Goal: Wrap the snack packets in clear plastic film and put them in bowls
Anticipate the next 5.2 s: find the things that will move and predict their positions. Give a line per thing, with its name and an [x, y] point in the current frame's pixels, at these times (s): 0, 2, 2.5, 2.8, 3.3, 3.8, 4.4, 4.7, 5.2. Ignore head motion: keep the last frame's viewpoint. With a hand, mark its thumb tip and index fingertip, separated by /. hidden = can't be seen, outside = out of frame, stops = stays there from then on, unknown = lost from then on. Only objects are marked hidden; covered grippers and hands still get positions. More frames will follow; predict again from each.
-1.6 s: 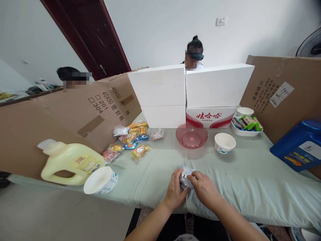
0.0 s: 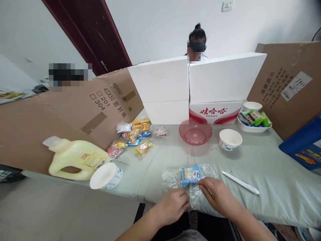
clear plastic film: [190, 182] [189, 178] [189, 181] [190, 184] [193, 185] [192, 186] [188, 178] [192, 182] [192, 189]
brown snack packet: [160, 133] [162, 135] [143, 152] stops
clear plastic film: [160, 132] [162, 134] [144, 151] [142, 153] stops
left hand: [189, 205]/[190, 207] [165, 131]/[163, 129] [142, 157]/[146, 147] [148, 162]/[149, 160] [180, 171]/[180, 166] [184, 177]/[182, 164] [177, 174]/[179, 170] [169, 213]/[178, 200] [170, 176]/[171, 178]
right hand: [202, 187]/[198, 187] [201, 188]/[201, 172] [201, 188]/[201, 172] [204, 189]/[205, 174] [201, 193]/[198, 189] [198, 172]/[204, 158] [196, 193]/[191, 175] [218, 211]/[211, 213] [219, 182]/[217, 180]

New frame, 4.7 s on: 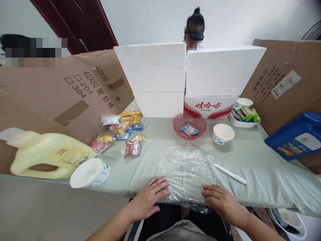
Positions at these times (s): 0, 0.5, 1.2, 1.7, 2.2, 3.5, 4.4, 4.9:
clear plastic film: [186, 175] [185, 182] [188, 182] [188, 176] [188, 179] [192, 171] [195, 183] [194, 193]
left hand: [162, 207]/[171, 194] [163, 171]/[164, 172] [188, 181]/[189, 181] [191, 187]/[190, 167] [168, 193]/[171, 179] [174, 170]/[175, 164] [177, 172]/[178, 167] [192, 186]/[194, 174]
right hand: [210, 202]/[204, 204] [212, 174]/[209, 173] [211, 172]/[211, 167] [190, 184]/[191, 168] [208, 200]/[205, 180] [207, 178]/[207, 171] [221, 204]/[212, 195] [213, 229]/[208, 230]

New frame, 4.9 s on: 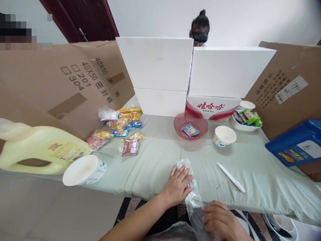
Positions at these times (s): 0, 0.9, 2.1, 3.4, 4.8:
clear plastic film: [193, 195] [185, 176] [188, 179] [184, 168] [224, 131]
left hand: [191, 188]/[193, 176] [182, 178]/[184, 171] [193, 185]/[195, 167] [181, 176]/[186, 173] [176, 175]/[180, 177]
right hand: [213, 234]/[207, 236] [188, 166]/[187, 162] [194, 204]/[188, 192] [188, 163]/[188, 164] [225, 136]/[222, 133]

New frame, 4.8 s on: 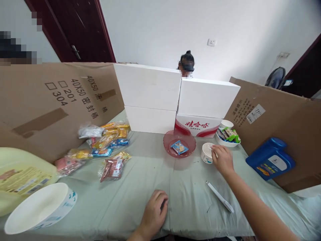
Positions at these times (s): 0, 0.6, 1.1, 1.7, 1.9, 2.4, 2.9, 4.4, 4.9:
clear plastic film: [211, 148] [212, 153] [213, 157] hidden hidden hidden hidden hidden hidden
brown snack packet: [112, 169] [112, 169] [128, 170] [156, 178] [160, 181] [176, 195] [176, 192] [177, 194] [178, 195]
clear plastic film: [112, 168] [112, 168] [129, 169] [155, 176] [160, 180] [176, 192] [190, 193] [174, 184] [172, 197]
white utility knife: [220, 196] [220, 196] [213, 193] [198, 192] [193, 190] [196, 194] [225, 201] stops
left hand: [165, 201]/[169, 202] [159, 200]/[163, 194] [130, 173]/[130, 160] [155, 189]/[159, 177] [154, 193]/[162, 183] [167, 203]/[167, 195] [185, 206]/[190, 198] [166, 187]/[170, 179] [166, 209]/[171, 208]
right hand: [212, 153]/[209, 150] [208, 150]/[207, 150] [213, 199]/[213, 190] [200, 193]/[196, 188] [196, 192]/[191, 187] [201, 196]/[194, 191] [182, 225]/[174, 214] [186, 190]/[184, 184] [194, 195]/[188, 195]

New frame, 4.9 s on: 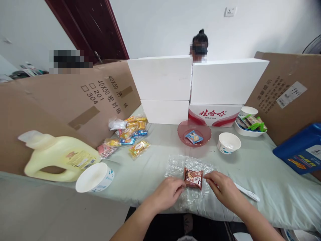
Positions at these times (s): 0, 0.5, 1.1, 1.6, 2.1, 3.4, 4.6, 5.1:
brown snack packet: [193, 178] [190, 160] [186, 137] stops
clear plastic film: [188, 179] [186, 189] [191, 184] [191, 186] [191, 188] [192, 180] [194, 193] [196, 186]
left hand: [182, 189]/[187, 189] [185, 165]/[194, 154] [188, 180]/[191, 172] [165, 211]/[171, 212] [172, 178]/[174, 181] [196, 192]/[197, 171] [169, 196]/[174, 197] [175, 174]/[175, 175]
right hand: [208, 179]/[203, 180] [205, 178]/[200, 177] [203, 180]/[199, 174] [215, 210]/[210, 213] [210, 187]/[209, 189] [208, 170]/[206, 165] [221, 211]/[212, 206] [221, 190]/[219, 183]

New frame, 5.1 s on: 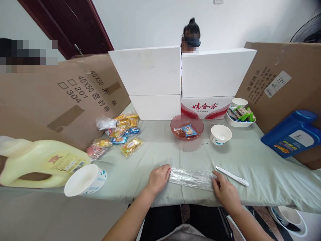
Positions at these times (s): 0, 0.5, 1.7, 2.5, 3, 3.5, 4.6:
clear plastic film: [191, 178] [188, 177] [188, 183] [186, 182] [186, 180] [187, 182] [181, 172]
left hand: [169, 168]/[170, 169] [183, 179]/[184, 172] [188, 189]/[191, 190] [183, 186]/[184, 189] [183, 183]/[184, 174] [183, 182]/[187, 171] [175, 181]/[183, 169]
right hand: [214, 179]/[212, 173] [194, 189]/[191, 175] [199, 188]/[194, 187] [183, 165]/[184, 168] [194, 159]/[193, 159] [198, 208]/[192, 203] [183, 167]/[181, 166]

